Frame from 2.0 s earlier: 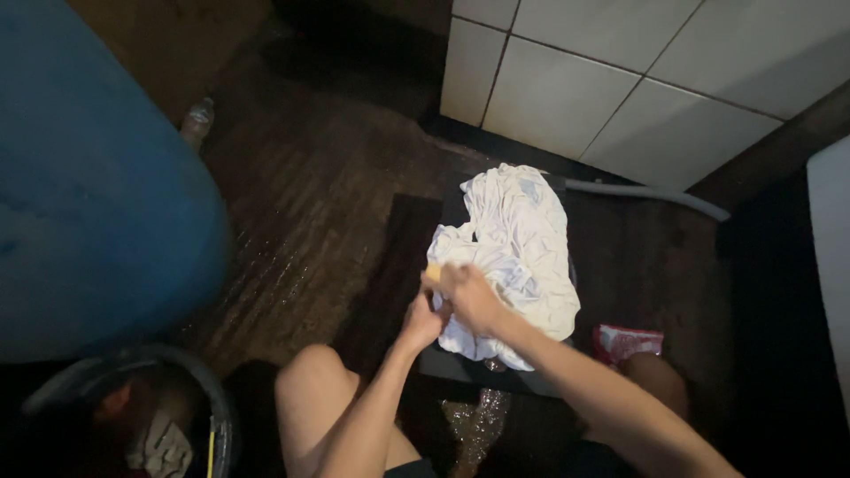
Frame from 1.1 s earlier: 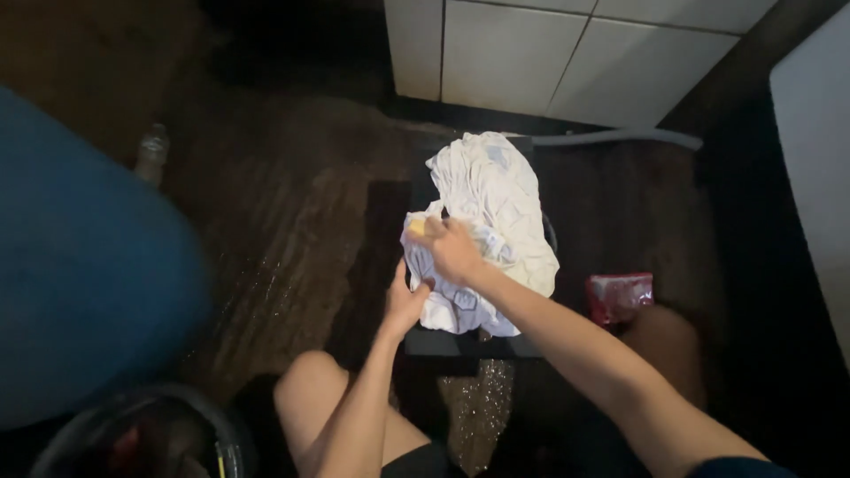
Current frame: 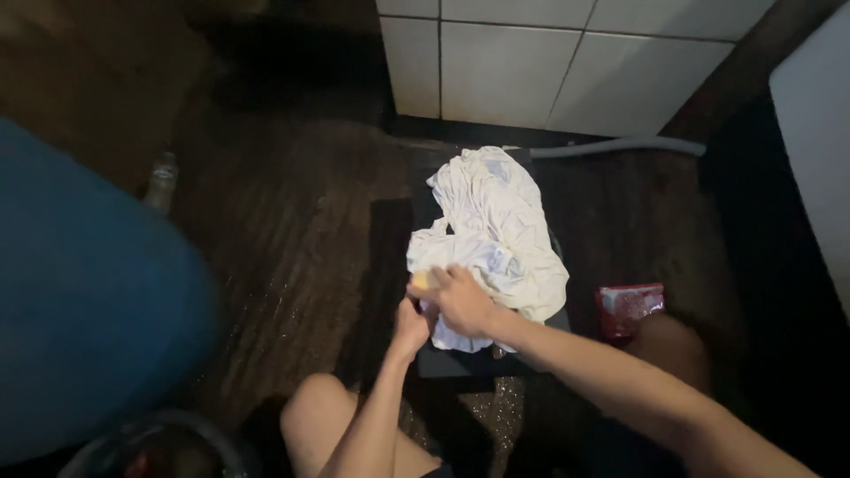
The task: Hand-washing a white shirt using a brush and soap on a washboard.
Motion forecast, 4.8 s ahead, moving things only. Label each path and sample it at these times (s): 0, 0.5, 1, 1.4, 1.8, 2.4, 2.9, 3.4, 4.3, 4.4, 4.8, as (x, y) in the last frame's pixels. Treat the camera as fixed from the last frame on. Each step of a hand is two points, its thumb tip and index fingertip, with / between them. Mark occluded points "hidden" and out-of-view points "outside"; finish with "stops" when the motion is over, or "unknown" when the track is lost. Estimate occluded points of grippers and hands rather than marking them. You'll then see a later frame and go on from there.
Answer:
yellow scrub brush: (425, 281) (422, 276) (432, 275) (429, 250) (437, 227) (426, 273) (425, 257) (421, 261) (429, 231) (438, 227) (450, 234)
left hand: (439, 301)/(423, 274) (438, 301)/(422, 274) (440, 299)/(419, 272) (442, 299)/(416, 270) (444, 300)/(419, 270) (441, 298)/(420, 274) (440, 301)/(416, 276) (441, 297)/(417, 273) (437, 275)/(423, 268) (424, 269)/(418, 269) (442, 302)/(442, 297)
right hand: (444, 305)/(412, 285) (437, 298)/(409, 281) (443, 301)/(417, 276) (447, 277)/(423, 257) (452, 255)/(421, 234) (439, 299)/(414, 283) (443, 283)/(417, 265) (440, 287)/(409, 271) (440, 248)/(423, 229) (451, 243)/(434, 220) (437, 245)/(441, 229)

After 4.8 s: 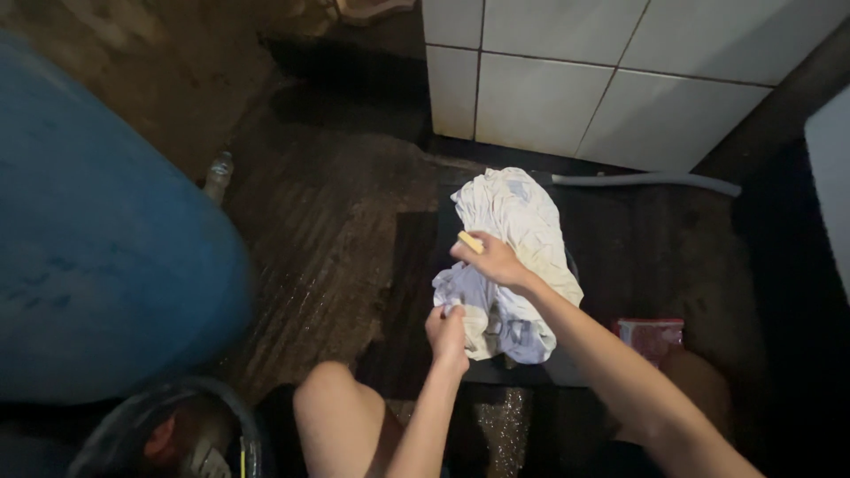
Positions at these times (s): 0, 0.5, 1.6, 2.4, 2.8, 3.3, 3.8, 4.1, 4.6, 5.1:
yellow scrub brush: (470, 243) (453, 256) (442, 272) (443, 254) (453, 249) (454, 244) (442, 269) (455, 247) (449, 247) (458, 243)
left hand: (459, 308)/(459, 303) (444, 292)/(433, 289) (435, 299)/(404, 283) (448, 307)/(445, 308) (448, 310)/(425, 288) stops
right hand: (457, 252)/(462, 237) (462, 269)/(462, 249) (448, 286)/(441, 253) (448, 278)/(435, 266) (458, 267)/(439, 253) (452, 263)/(439, 248) (458, 291)/(433, 277) (467, 265)/(443, 254) (460, 264)/(436, 252) (461, 252)/(455, 237)

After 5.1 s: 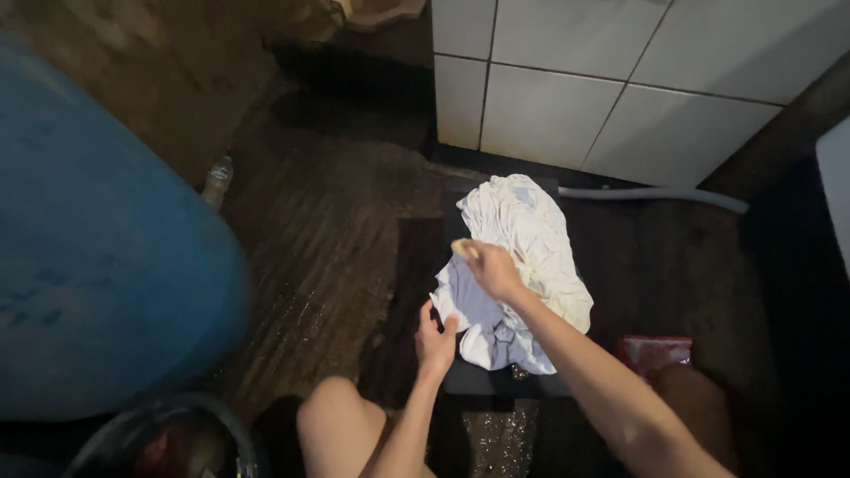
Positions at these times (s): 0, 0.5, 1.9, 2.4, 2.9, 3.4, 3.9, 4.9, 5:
yellow scrub brush: (465, 250) (485, 259) (452, 260) (483, 248) (535, 249) (552, 234) (556, 247) (554, 257) (553, 261)
left hand: (454, 317)/(435, 299) (454, 312)/(438, 298) (459, 325)/(442, 299) (459, 328)/(450, 295) (494, 302)/(488, 279) (500, 302)/(489, 287) (458, 296)/(457, 289) (481, 267)/(441, 249) (472, 272)/(456, 270)
right hand: (467, 259)/(462, 244) (497, 242)/(472, 245) (452, 272)/(441, 258) (487, 253)/(482, 234) (546, 238)/(529, 245) (548, 233)/(535, 243) (542, 246)/(541, 248) (547, 271)/(564, 255) (547, 274)/(564, 259)

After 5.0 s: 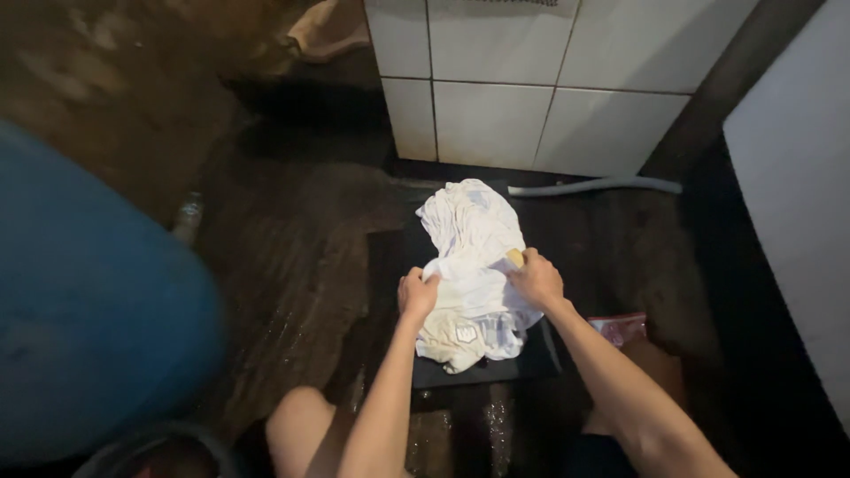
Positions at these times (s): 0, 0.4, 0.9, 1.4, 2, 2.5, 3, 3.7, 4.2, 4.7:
white shirt: (477, 272) (467, 271) (461, 272) (463, 266) (464, 270) (458, 259) (451, 261) (456, 269) (459, 266) (461, 255)
yellow scrub brush: (515, 259) (505, 244) (502, 259) (507, 271) (534, 274) (525, 254) (516, 262) (524, 252) (552, 238) (522, 282)
left hand: (441, 278)/(426, 278) (405, 273)/(389, 256) (525, 343)/(523, 336) (454, 325)/(441, 307) (427, 304)/(392, 290) (411, 301)/(402, 308) (435, 317)/(428, 319) (409, 305)/(395, 308) (396, 297)/(390, 301) (465, 296)/(465, 285)
right hand: (511, 272)/(526, 255) (509, 256)/(514, 236) (505, 271)/(511, 254) (504, 288)/(510, 268) (522, 288)/(538, 276) (514, 267)/(528, 254) (500, 282)/(504, 269) (519, 267)/(529, 250) (536, 250)/(550, 238) (516, 293)/(531, 273)

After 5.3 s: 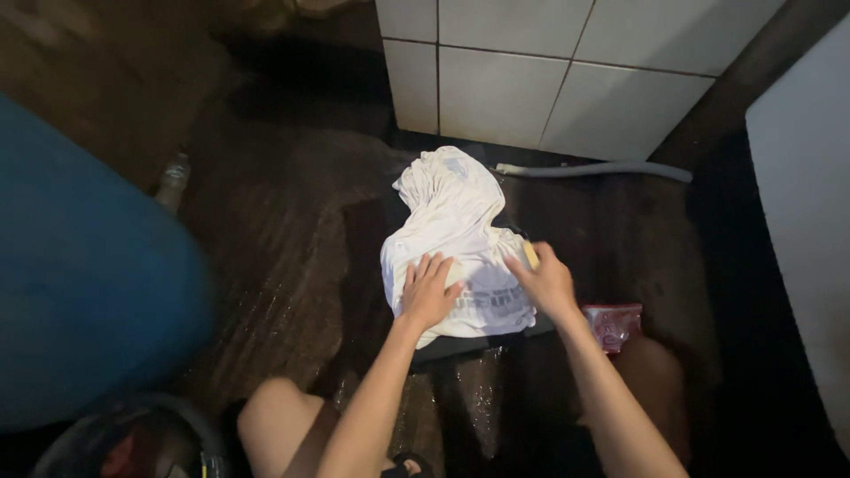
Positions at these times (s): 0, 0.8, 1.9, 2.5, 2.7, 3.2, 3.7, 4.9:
yellow scrub brush: (530, 255) (499, 231) (477, 265) (532, 257) (469, 274) (497, 261) (534, 248) (458, 281)
left hand: (461, 285)/(451, 257) (448, 288)/(426, 251) (457, 330)/(425, 267) (453, 335)/(421, 273) (451, 337)/(421, 273) (455, 333)/(421, 271) stops
right hand: (507, 261)/(530, 251) (494, 250)/(498, 219) (468, 264)/(477, 266) (516, 250)/(516, 272) (456, 272)/(462, 279) (482, 253)/(487, 269) (521, 249)/(529, 243) (457, 287)/(451, 280)

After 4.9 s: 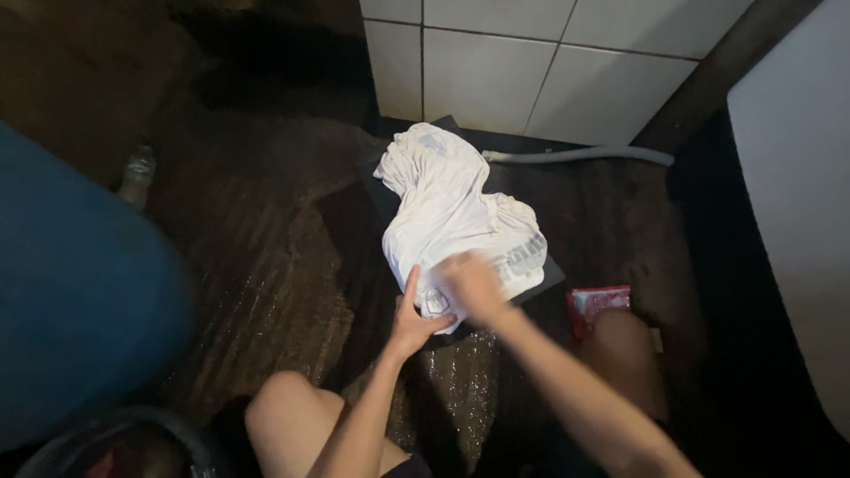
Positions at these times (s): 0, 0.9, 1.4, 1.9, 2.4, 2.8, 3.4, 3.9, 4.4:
yellow scrub brush: (454, 270) (498, 255) (470, 261) (455, 262) (454, 265) (514, 229) (484, 242) (515, 223) (537, 222)
left hand: (454, 321)/(415, 263) (453, 323)/(419, 266) (451, 322)/(419, 265) (449, 321)/(416, 266) (457, 307)/(420, 244) (461, 315)/(424, 243) (457, 320)/(421, 243) stops
right hand: (454, 277)/(447, 269) (487, 253)/(493, 263) (465, 262)/(472, 263) (449, 254)/(456, 265) (441, 275)/(441, 257) (504, 224)/(510, 228) (472, 243)/(477, 240) (507, 233)/(506, 223) (523, 234)/(525, 218)

